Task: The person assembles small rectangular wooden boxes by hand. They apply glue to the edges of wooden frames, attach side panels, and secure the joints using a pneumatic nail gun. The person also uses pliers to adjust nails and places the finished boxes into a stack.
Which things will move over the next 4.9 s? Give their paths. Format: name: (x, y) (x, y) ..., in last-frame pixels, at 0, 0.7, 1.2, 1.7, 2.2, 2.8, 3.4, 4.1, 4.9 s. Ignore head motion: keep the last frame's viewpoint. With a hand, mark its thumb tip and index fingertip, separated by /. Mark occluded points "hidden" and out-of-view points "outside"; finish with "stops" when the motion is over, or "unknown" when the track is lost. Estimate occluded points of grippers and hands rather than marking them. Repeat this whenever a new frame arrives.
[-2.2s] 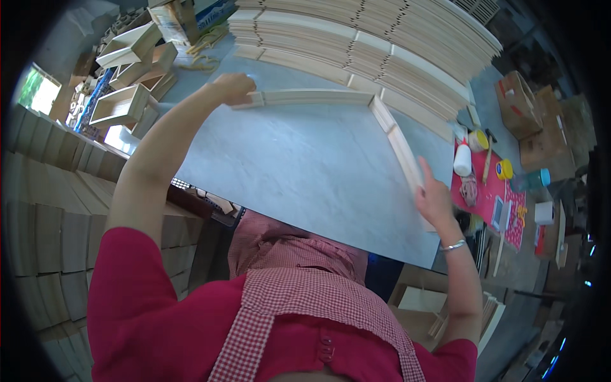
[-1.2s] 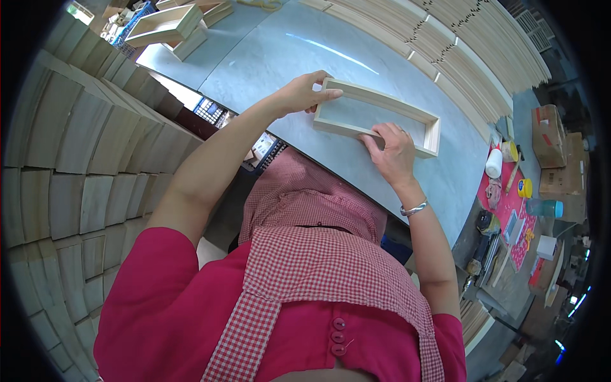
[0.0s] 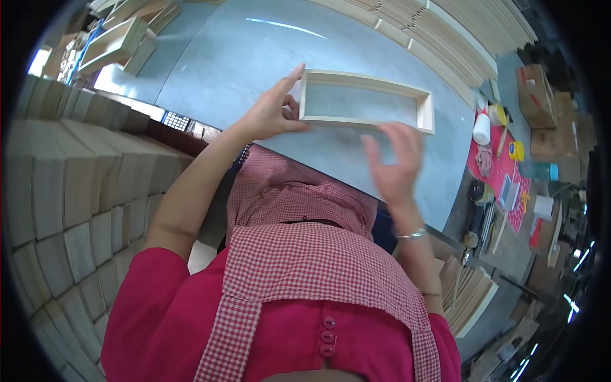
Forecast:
rectangular wooden box frame: (367, 100) (368, 102) (371, 102) (384, 95) (421, 104) (420, 107) (417, 104) (408, 94) (404, 91)
yellow and black pneumatic nail gun: (478, 203) (478, 203) (478, 203) (483, 198) (440, 216) (419, 220) (420, 220) (410, 223) (411, 217)
left hand: (308, 129)/(302, 66) (309, 128)/(327, 84) (308, 127)/(324, 81) (329, 124)/(327, 70) (363, 140)/(351, 76) (354, 146)/(350, 80) (358, 143)/(351, 81) (369, 121)/(340, 76) (361, 113)/(336, 81)
right hand: (370, 140)/(386, 128) (312, 130)/(308, 120) (353, 134)/(360, 117) (476, 207)/(486, 209) (408, 226)/(427, 210) (378, 225)/(386, 210) (375, 222)/(386, 204) (368, 227)/(376, 208) (381, 215)/(400, 199)

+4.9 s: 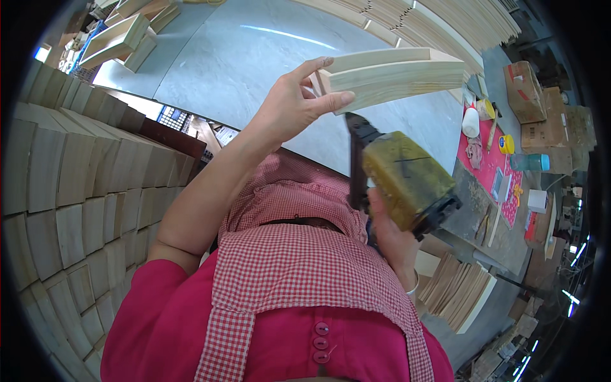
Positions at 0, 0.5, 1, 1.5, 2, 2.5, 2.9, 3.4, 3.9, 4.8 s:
rectangular wooden box frame: (390, 78) (338, 97) (341, 82) (331, 99) (322, 95) stops
yellow and black pneumatic nail gun: (403, 180) (479, 192) stops
white glue bottle with red nozzle: (471, 121) (471, 121) (471, 121) (499, 127) (358, 101) (313, 88) (317, 70) (333, 60) (339, 82) (319, 57)
left hand: (349, 96)/(325, 72) (270, 58)/(275, 108) (308, 90)/(307, 74) (306, 121)/(328, 111) (333, 152)/(341, 126) (337, 160)/(339, 135) (337, 160)/(342, 129) (337, 159)/(342, 123) (333, 78)/(339, 95) (339, 147)/(341, 132)
right hand: (373, 196)/(392, 182) (468, 211)/(484, 199) (472, 141)/(486, 141) (491, 124)/(500, 135) (371, 103)/(386, 90) (318, 84)/(337, 75) (322, 63)/(339, 66) (342, 51)/(356, 58) (354, 81)/(367, 75) (315, 61)/(343, 44)

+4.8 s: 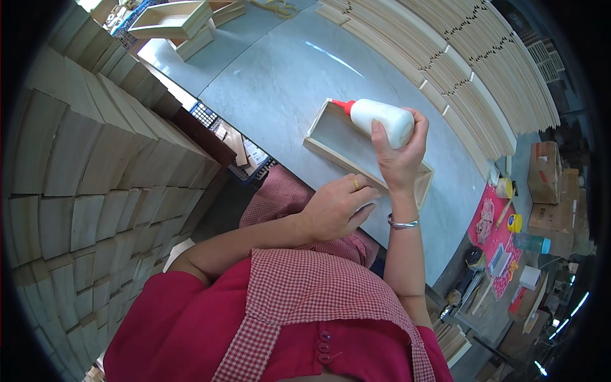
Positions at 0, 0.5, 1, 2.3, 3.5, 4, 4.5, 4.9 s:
white glue bottle with red nozzle: (379, 120) (421, 151) (456, 191) (368, 171) (438, 233) (451, 244) (499, 207) (488, 202)
left hand: (370, 209)/(376, 197) (370, 208)/(379, 196) (373, 208)/(383, 197) (345, 220)/(352, 215) (358, 225)/(364, 220) (357, 226)/(365, 220) (358, 213)/(371, 207) (358, 200)/(368, 202)
right hand: (373, 122)/(403, 111) (418, 153)/(445, 144) (453, 193)/(476, 189) (365, 179)/(397, 161) (436, 236)/(458, 231) (454, 247)/(468, 243) (490, 205)/(497, 217) (490, 268)/(491, 272)

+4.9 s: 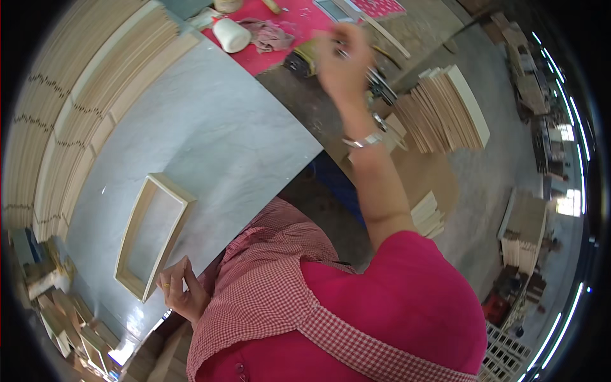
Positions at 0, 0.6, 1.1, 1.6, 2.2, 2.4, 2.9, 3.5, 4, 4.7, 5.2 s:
thin rectangular wooden panel: (391, 134) (378, 141) (415, 165) (183, 168) (142, 243) (144, 239) (148, 237) (155, 218) (151, 228) (148, 233) (147, 233)
left hand: (187, 263)/(185, 258) (201, 269)/(185, 253) (213, 266)/(200, 250) (188, 291)/(177, 291) (151, 294)/(142, 291) (150, 293)/(143, 292) (149, 294)/(143, 293) (147, 295)/(141, 294) (147, 296)/(142, 296) (150, 301)/(141, 302) (184, 218)/(158, 209)
right hand: (324, 38)/(336, 33) (353, 146)/(378, 156) (388, 185)/(419, 187) (290, 188)/(263, 129) (179, 208)/(126, 205) (181, 203)/(131, 199) (184, 204)/(136, 200) (177, 185)/(159, 171) (197, 192)/(199, 185) (197, 191)/(203, 187) (194, 195)/(205, 191)

